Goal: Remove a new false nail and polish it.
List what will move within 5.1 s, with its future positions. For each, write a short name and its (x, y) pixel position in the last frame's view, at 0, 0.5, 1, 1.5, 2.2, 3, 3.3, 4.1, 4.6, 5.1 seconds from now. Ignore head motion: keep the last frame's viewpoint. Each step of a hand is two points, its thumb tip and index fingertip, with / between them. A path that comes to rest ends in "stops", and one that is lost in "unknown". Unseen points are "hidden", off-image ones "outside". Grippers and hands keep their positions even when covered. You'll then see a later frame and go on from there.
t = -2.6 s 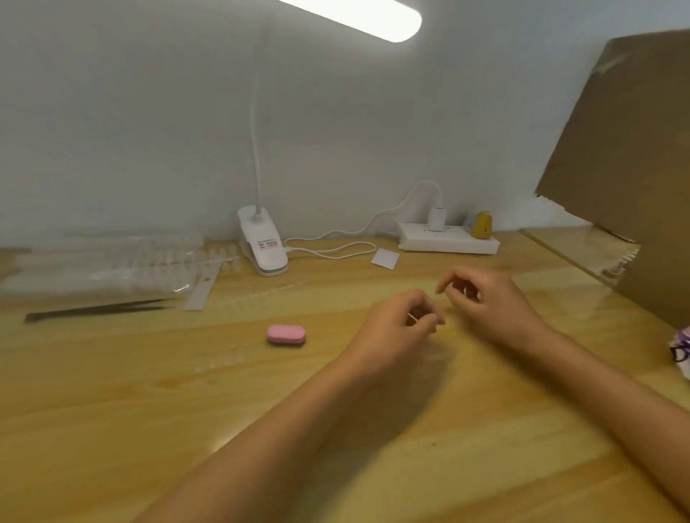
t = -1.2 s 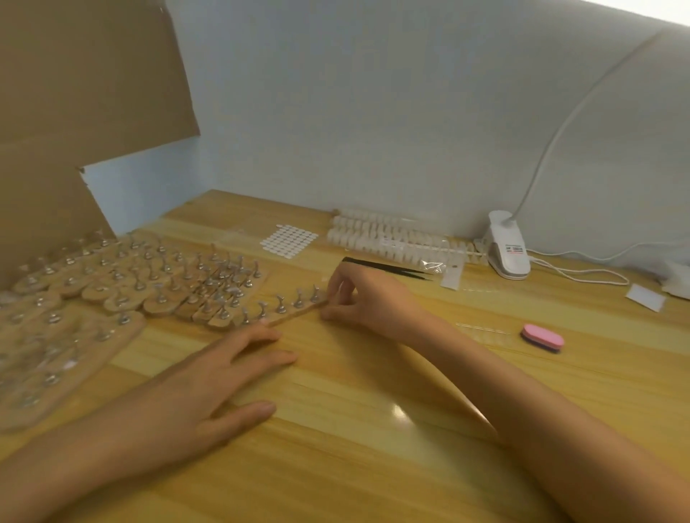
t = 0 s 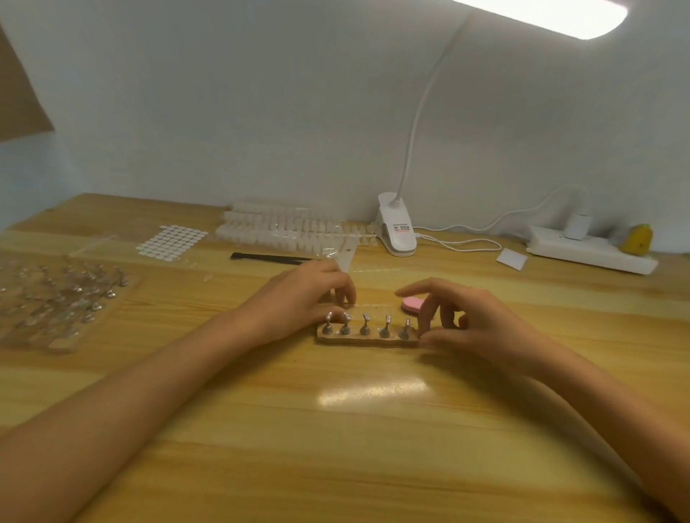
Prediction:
wooden nail stand with five metal pegs: (367, 334) (366, 335) (366, 335) (366, 335) (366, 335) (366, 335) (365, 341) (371, 348) stops
pink oval nail buffer: (413, 305) (413, 305) (413, 305) (413, 305) (413, 305) (413, 305) (407, 301) (392, 292) (362, 295) (371, 285)
clear plastic strip of false nails: (372, 310) (367, 293) (354, 271) (343, 267) (322, 278) (332, 283) (315, 325) hidden hidden hidden
clear false nail: hidden hidden hidden (365, 269) (387, 272) hidden hidden (357, 278) stops
left hand: (348, 315)/(354, 302) (360, 302)/(361, 284) (355, 277)/(355, 274) (359, 267)/(362, 257) (345, 282)/(344, 267) (357, 290)/(350, 287) (342, 312)/(339, 306) (356, 277)/(353, 274) stops
right hand: (416, 336)/(398, 298) (376, 300)/(375, 287) (370, 269)/(373, 238) (372, 271)/(371, 264) (387, 271)/(391, 261) (392, 261)/(382, 275) (392, 288)/(388, 318) (383, 301)/(379, 286) (359, 298)/(357, 284) (369, 279)/(376, 273)

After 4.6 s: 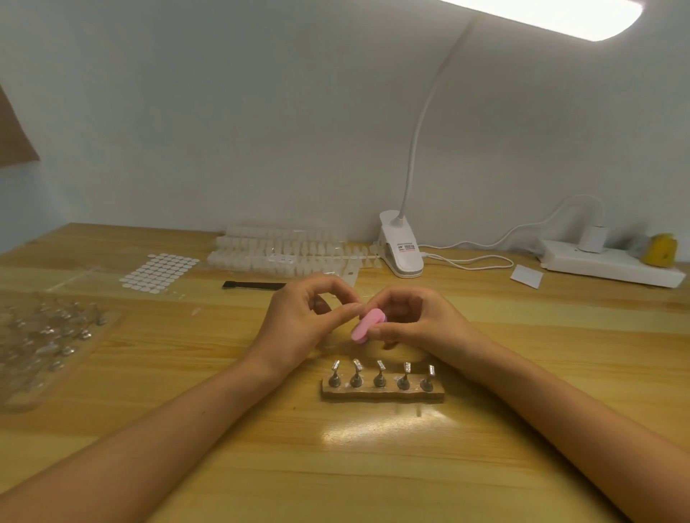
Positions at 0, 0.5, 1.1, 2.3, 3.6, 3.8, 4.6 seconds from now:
pink oval nail buffer: (368, 325) (378, 313) (377, 311) (371, 318) (379, 306) (369, 322) (375, 310)
right hand: (365, 329)/(362, 313) (376, 306)/(383, 299) (377, 307)/(384, 298) (371, 316)/(384, 301) (377, 304)/(390, 292) (370, 318)/(381, 303) (372, 309)/(386, 295)

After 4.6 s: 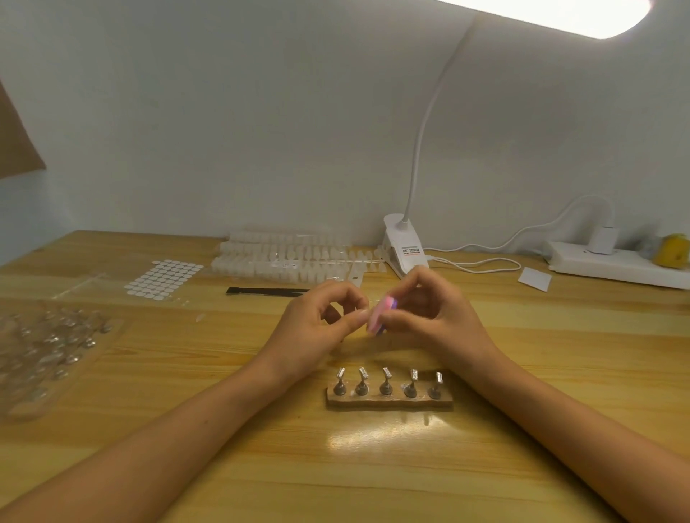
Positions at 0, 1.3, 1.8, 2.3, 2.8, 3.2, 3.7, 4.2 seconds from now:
pink oval nail buffer: (381, 316) (390, 304) (388, 307) (386, 312) (398, 319) (400, 334) stops
clear false nail: (370, 312) (373, 314) (372, 314) (373, 314) (374, 323) (368, 334) (360, 326) (344, 373)
left hand: (370, 311)/(370, 315) (371, 312)/(371, 316) (370, 310)/(370, 314) (374, 313)/(374, 316) (376, 322)/(372, 320) (373, 329)/(374, 329) (367, 324)/(368, 337) (345, 390)/(350, 374)
right hand: (378, 315)/(391, 300) (387, 307)/(399, 295) (387, 306)/(399, 296) (386, 309)/(396, 297) (394, 322)/(403, 294) (388, 331)/(380, 306) (357, 343)/(351, 318) (349, 389)/(344, 367)

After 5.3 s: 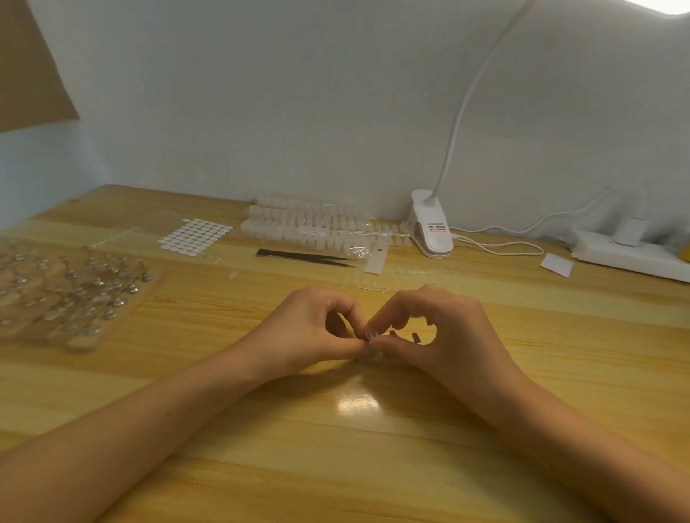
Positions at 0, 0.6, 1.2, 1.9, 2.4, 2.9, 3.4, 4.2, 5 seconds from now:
pink oval nail buffer: (446, 296) (446, 296) (446, 296) (446, 296) (446, 296) (446, 296) (446, 296) (460, 288) (438, 281)
clear plastic strip of false nails: hidden (348, 324) (375, 298) (412, 309) (411, 300) (407, 305) (404, 305) (398, 304) (398, 304)
clear false nail: hidden hidden hidden hidden hidden (429, 294) (414, 299) (399, 274) (406, 287)
left hand: (378, 350)/(369, 341) (341, 305)/(352, 306) (375, 292)/(365, 278) (409, 302)/(406, 299) (399, 295)/(400, 289) (393, 306)/(400, 277) (414, 303)/(414, 292) (396, 274)/(395, 273) (407, 290)/(406, 285)
right hand: (370, 347)/(370, 331) (435, 286)/(429, 278) (432, 295)/(432, 275) (422, 304)/(427, 303) (429, 284)/(436, 287) (427, 289)/(433, 286) (412, 300)/(422, 289) (433, 293)/(437, 280) (422, 289)/(422, 267)

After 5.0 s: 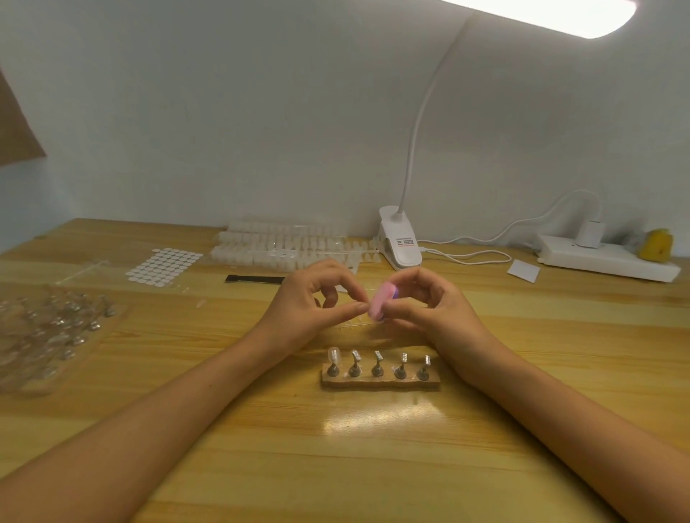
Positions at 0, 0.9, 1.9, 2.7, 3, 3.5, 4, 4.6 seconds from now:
pink oval nail buffer: (382, 301) (387, 303) (387, 300) (378, 312) (370, 325) (370, 325) (384, 308) (387, 309)
right hand: (383, 306)/(385, 284) (380, 310)/(392, 294) (379, 309)/(396, 294) (378, 314)/(394, 298) (371, 326)/(386, 305) (372, 326)/(387, 305) (379, 311)/(396, 296) (387, 316)/(398, 287)

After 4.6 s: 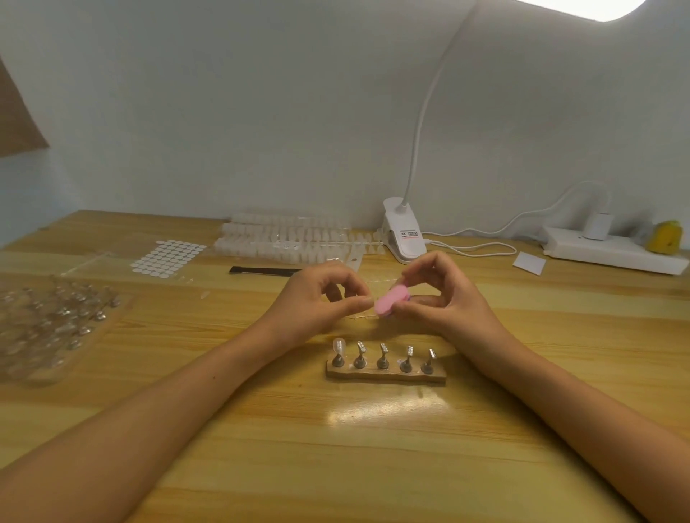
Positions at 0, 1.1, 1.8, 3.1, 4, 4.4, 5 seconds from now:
pink oval nail buffer: (391, 300) (374, 325) (374, 325) (374, 325) (389, 323) (429, 294) hidden
clear plastic strip of false nails: (361, 316) (361, 316) (361, 316) (361, 316) (361, 316) (381, 318) (386, 313)
clear false nail: (374, 301) (372, 311) (359, 345) stops
left hand: (375, 301)/(372, 299) (377, 308)/(376, 312) (373, 363)/(367, 351) (371, 364)/(366, 352) (344, 301)/(352, 293) (377, 314)/(371, 300) (379, 302)/(376, 295)
right hand: (391, 307)/(403, 279) (376, 325)/(372, 307) (362, 352)/(359, 340) (387, 383)/(373, 342) (387, 329)/(372, 313) (417, 299)/(419, 286) (395, 313)/(396, 311)

